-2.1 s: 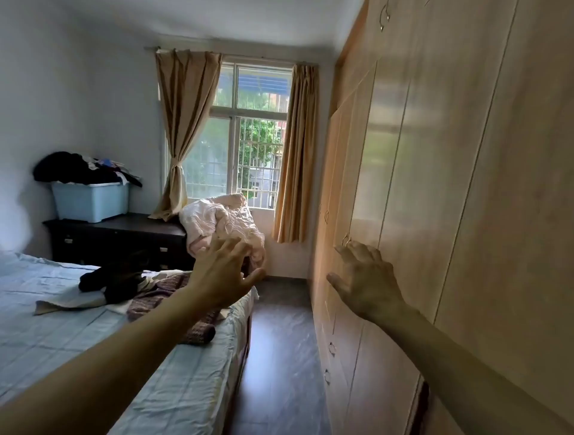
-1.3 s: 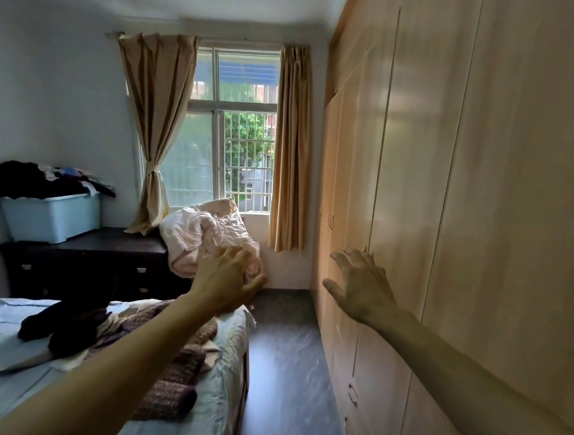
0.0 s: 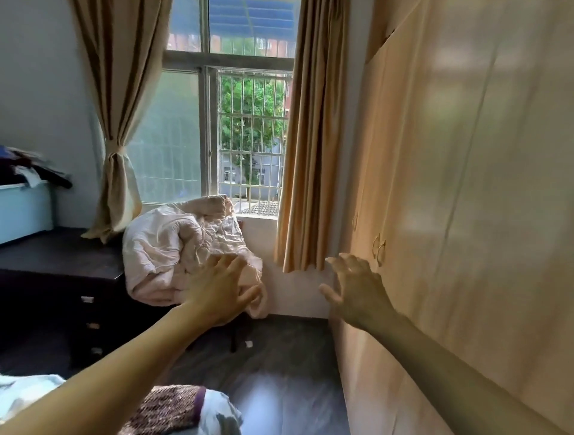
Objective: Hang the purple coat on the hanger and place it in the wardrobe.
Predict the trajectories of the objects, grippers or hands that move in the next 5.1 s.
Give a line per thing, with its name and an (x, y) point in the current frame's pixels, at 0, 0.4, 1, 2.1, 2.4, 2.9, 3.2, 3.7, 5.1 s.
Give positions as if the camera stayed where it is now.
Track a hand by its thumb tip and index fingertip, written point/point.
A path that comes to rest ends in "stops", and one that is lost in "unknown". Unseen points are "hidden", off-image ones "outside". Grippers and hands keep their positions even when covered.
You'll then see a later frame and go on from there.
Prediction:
left hand: (260, 288)/(245, 260) (272, 234)/(259, 220) (229, 212)/(217, 205) (149, 222)/(131, 217) (108, 231)/(85, 227) (61, 254)/(31, 255) (60, 259)/(31, 264) (59, 302)/(32, 312) outside
right hand: (317, 283)/(327, 255) (308, 233)/(314, 217) (255, 211)/(257, 200) (173, 210)/(165, 203) (134, 214)/(123, 206) (77, 234)/(57, 227) (56, 244)/(31, 240) (40, 284)/(8, 287) outside

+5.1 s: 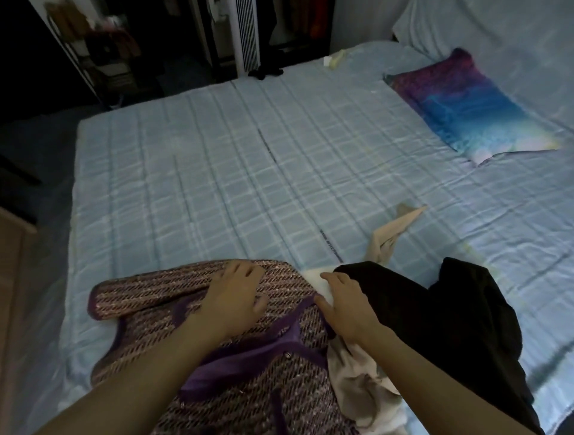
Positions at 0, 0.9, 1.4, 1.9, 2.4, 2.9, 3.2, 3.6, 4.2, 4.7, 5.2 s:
purple tweed coat on a pink hanger: (238, 368) (265, 336) (244, 346) (214, 344) (184, 391) (163, 422) outside outside hidden hidden hidden
left hand: (268, 294)/(264, 267) (291, 280)/(300, 274) (266, 280)/(271, 276) (223, 241)/(222, 241) (147, 225)/(149, 226) (46, 214)/(62, 212) outside outside unknown
right hand: (314, 293)/(322, 270) (306, 291)/(304, 283) (288, 285)/(281, 280) (246, 244)/(234, 229) (277, 282)/(273, 260) (326, 291)/(328, 254) (312, 285)/(299, 268) (300, 263)/(277, 239) unknown

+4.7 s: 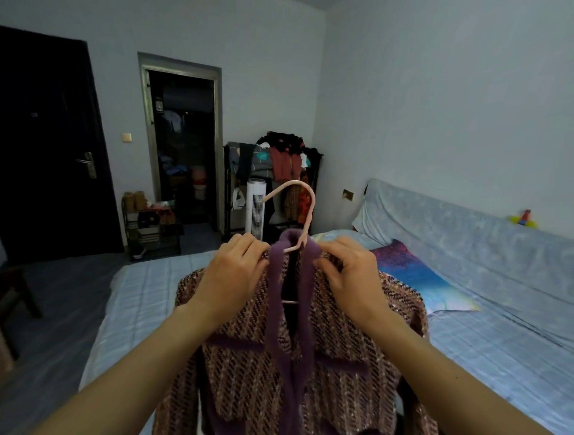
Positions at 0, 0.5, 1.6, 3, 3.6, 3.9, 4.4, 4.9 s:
purple tweed coat on a pink hanger: (291, 350) (266, 359) outside hidden hidden hidden hidden hidden
left hand: (265, 259)/(266, 251) (244, 254)/(243, 253) outside unknown
right hand: (316, 258)/(310, 247) (303, 266)/(308, 256) (262, 334)/(256, 314) unknown

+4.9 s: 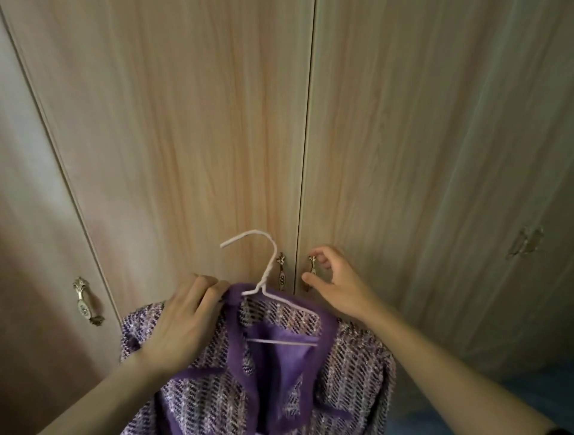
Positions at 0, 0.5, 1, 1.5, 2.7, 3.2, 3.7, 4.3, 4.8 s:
purple tweed coat on a pink hanger: (269, 372) (268, 372) (261, 371) (249, 395) outside outside outside outside outside
right-hinged wooden wardrobe door: (381, 166) (381, 166) (376, 171) (392, 173) (502, 176) (548, 181) outside outside outside
left hand: (222, 298)/(224, 282) (216, 310)/(219, 297) (207, 311)/(211, 297) (195, 329)/(199, 314) (276, 354)/(282, 337) (348, 337)/(354, 321) (405, 323)/(405, 309) (398, 317)/(397, 301) (395, 313)/(393, 297)
right hand: (302, 275)/(307, 256) (304, 286)/(309, 258) (296, 285)/(301, 251) (302, 305)/(304, 255) (459, 398)/(452, 348) (546, 415)/(550, 356) outside outside/(565, 381) (532, 370)/(524, 352)

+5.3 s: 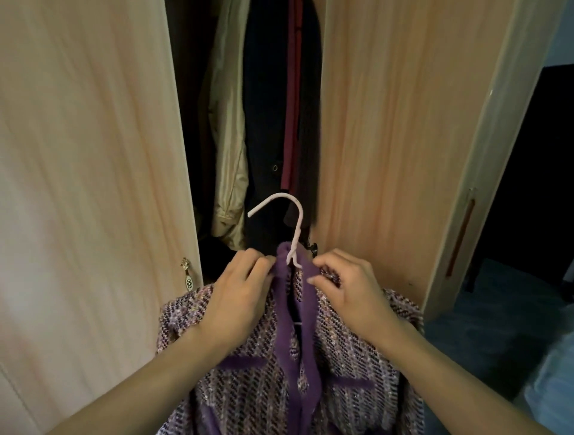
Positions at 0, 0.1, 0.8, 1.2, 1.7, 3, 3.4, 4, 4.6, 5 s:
purple tweed coat on a pink hanger: (296, 354) (299, 353) (280, 357) (262, 336) (272, 312) (309, 360) (304, 399) outside outside outside
left-hinged wooden wardrobe door: (94, 179) (94, 179) (94, 179) (94, 179) (85, 139) (67, 151) (32, 130) outside outside outside
left hand: (271, 269)/(270, 262) (276, 272)/(275, 265) (264, 286)/(262, 268) (245, 256)/(243, 243) (204, 230)/(203, 211) (207, 260)/(202, 248) (183, 299)/(186, 267) outside/(53, 387) outside outside
right hand: (307, 277)/(309, 267) (307, 279)/(309, 271) (296, 287)/(299, 288) (292, 269)/(293, 268) (295, 265)/(295, 265) (331, 288)/(334, 284) (318, 309)/(323, 303) (221, 394)/(226, 394) outside outside

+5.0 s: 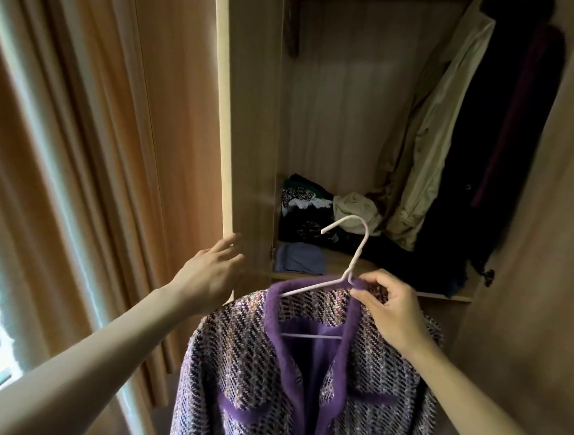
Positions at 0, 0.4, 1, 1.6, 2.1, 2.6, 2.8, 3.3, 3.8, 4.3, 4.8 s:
purple tweed coat on a pink hanger: (307, 368) (313, 357) (381, 315) (464, 271) (414, 221) (393, 180) (396, 167) (411, 121) (391, 91) (375, 77) (381, 62)
left-hinged wooden wardrobe door: (249, 148) (253, 130) (253, 130) (253, 130) (253, 130) (253, 130) (253, 130) (253, 130) (253, 130) hidden hidden
left hand: (243, 269)/(240, 267) (261, 285)/(274, 287) (347, 245)/(353, 239) (390, 198)/(396, 187) (369, 152)/(372, 141) (354, 123)/(359, 111) (358, 115)/(362, 103) (373, 70)/(374, 61) (361, 37)/(364, 30) (352, 25)/(354, 18) (362, 10)/(365, 4)
right hand: (351, 292)/(353, 285) (355, 285)/(357, 279) (416, 255)/(419, 247) (503, 206)/(498, 192) (470, 166)/(470, 159) (447, 135)/(448, 126) (448, 123)/(449, 115) (455, 74)/(459, 70) (431, 29)/(435, 26) (407, 18)/(409, 14) (414, 5)/(416, 3)

